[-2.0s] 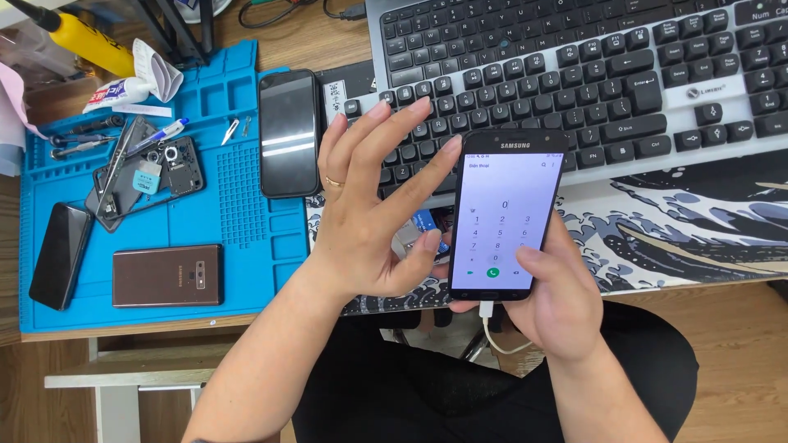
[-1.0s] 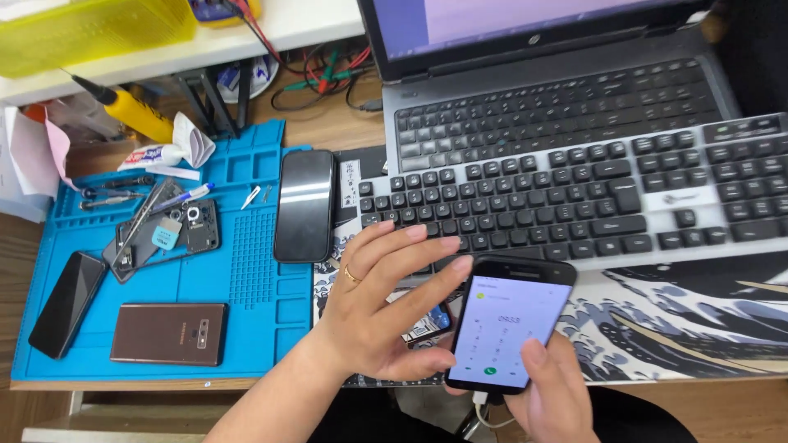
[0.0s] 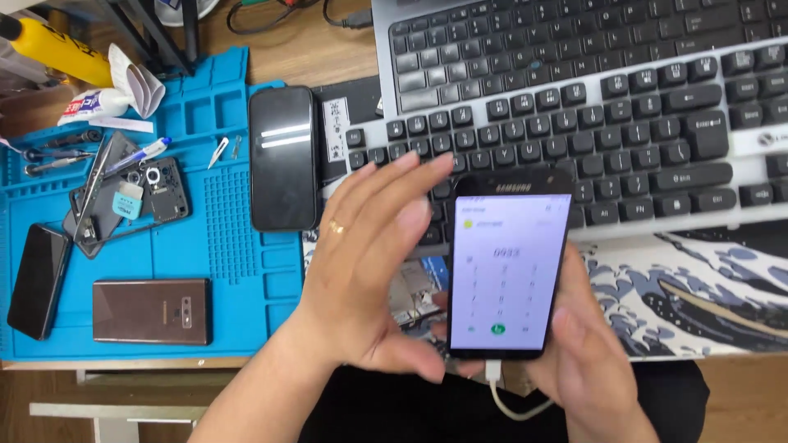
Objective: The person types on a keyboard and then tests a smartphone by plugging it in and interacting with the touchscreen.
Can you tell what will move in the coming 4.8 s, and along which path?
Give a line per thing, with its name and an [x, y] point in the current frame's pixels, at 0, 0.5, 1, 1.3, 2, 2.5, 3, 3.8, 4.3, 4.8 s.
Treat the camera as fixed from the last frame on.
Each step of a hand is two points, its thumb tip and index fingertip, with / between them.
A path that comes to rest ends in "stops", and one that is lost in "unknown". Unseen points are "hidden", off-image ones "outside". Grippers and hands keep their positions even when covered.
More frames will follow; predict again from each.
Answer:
black Samsung smartphone with white charging cable: [506, 266] [530, 291] [532, 286] [523, 275] [524, 272] [525, 274] [525, 271] [521, 264] stops
left hand: [439, 387]/[429, 214] [473, 434]/[521, 304] [481, 404]/[503, 289] [485, 382]/[507, 253] [495, 351]/[511, 257] [494, 350]/[509, 255] [469, 345]/[504, 265] [462, 346]/[512, 265] [457, 329]/[509, 259] [451, 319]/[496, 244]
right hand: [558, 311]/[516, 223] [550, 329]/[534, 234] [573, 314]/[524, 232] [561, 296]/[516, 221] [556, 297]/[520, 222] [556, 301]/[522, 227] [564, 307]/[520, 229] [518, 310]/[514, 220] [519, 313]/[518, 217] [548, 288]/[517, 221]

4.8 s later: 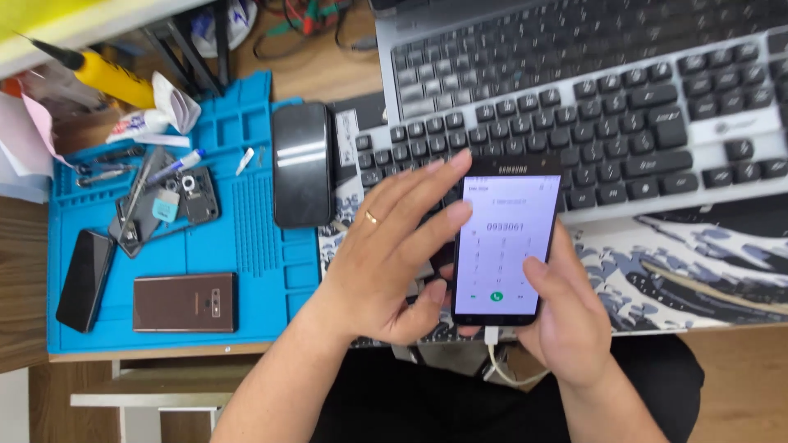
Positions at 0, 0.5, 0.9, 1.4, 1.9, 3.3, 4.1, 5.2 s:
black Samsung smartphone with white charging cable: [504, 241] [506, 239] [509, 242] [501, 242] [488, 242] [509, 252] [518, 276] [509, 265]
left hand: [441, 279]/[471, 213] [439, 275]/[481, 236] [438, 292]/[489, 258] [429, 292]/[474, 237] [428, 268]/[460, 216] [453, 290]/[472, 203] [464, 289]/[478, 212] [455, 277]/[457, 195]
right hand: [526, 259]/[502, 207] [500, 284]/[503, 207] [505, 274]/[512, 208] [485, 300]/[498, 213] [488, 290]/[482, 201] [548, 268]/[498, 211] [547, 296]/[511, 230] [548, 285]/[507, 220]

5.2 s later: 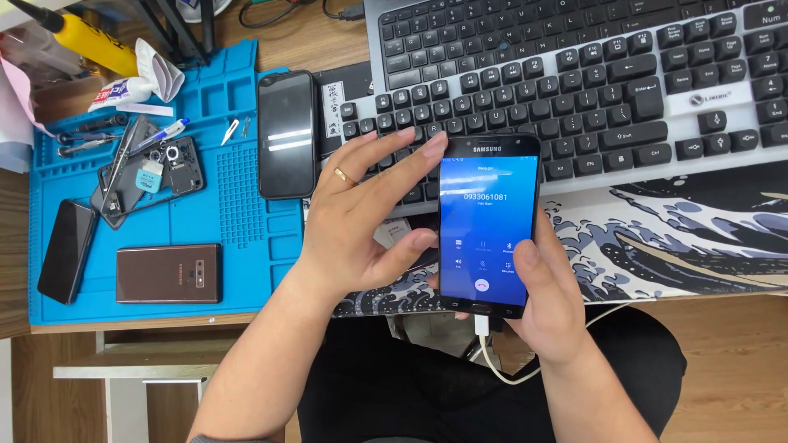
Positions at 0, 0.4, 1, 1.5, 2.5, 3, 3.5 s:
black Samsung smartphone with white charging cable: [486, 226] [491, 223] [487, 215] [480, 218] [493, 232] [453, 232] [459, 280]
left hand: [432, 233]/[435, 154] [439, 232]/[443, 154] [447, 235]/[454, 158] [447, 231]/[450, 155] [387, 220]/[413, 118] [380, 228]/[453, 182] [424, 287]/[466, 210]
right hand: [521, 241]/[487, 186] [524, 241]/[488, 189] [517, 228]/[480, 179] [508, 229]/[478, 178] [566, 246]/[472, 204] [614, 285]/[510, 277] outside

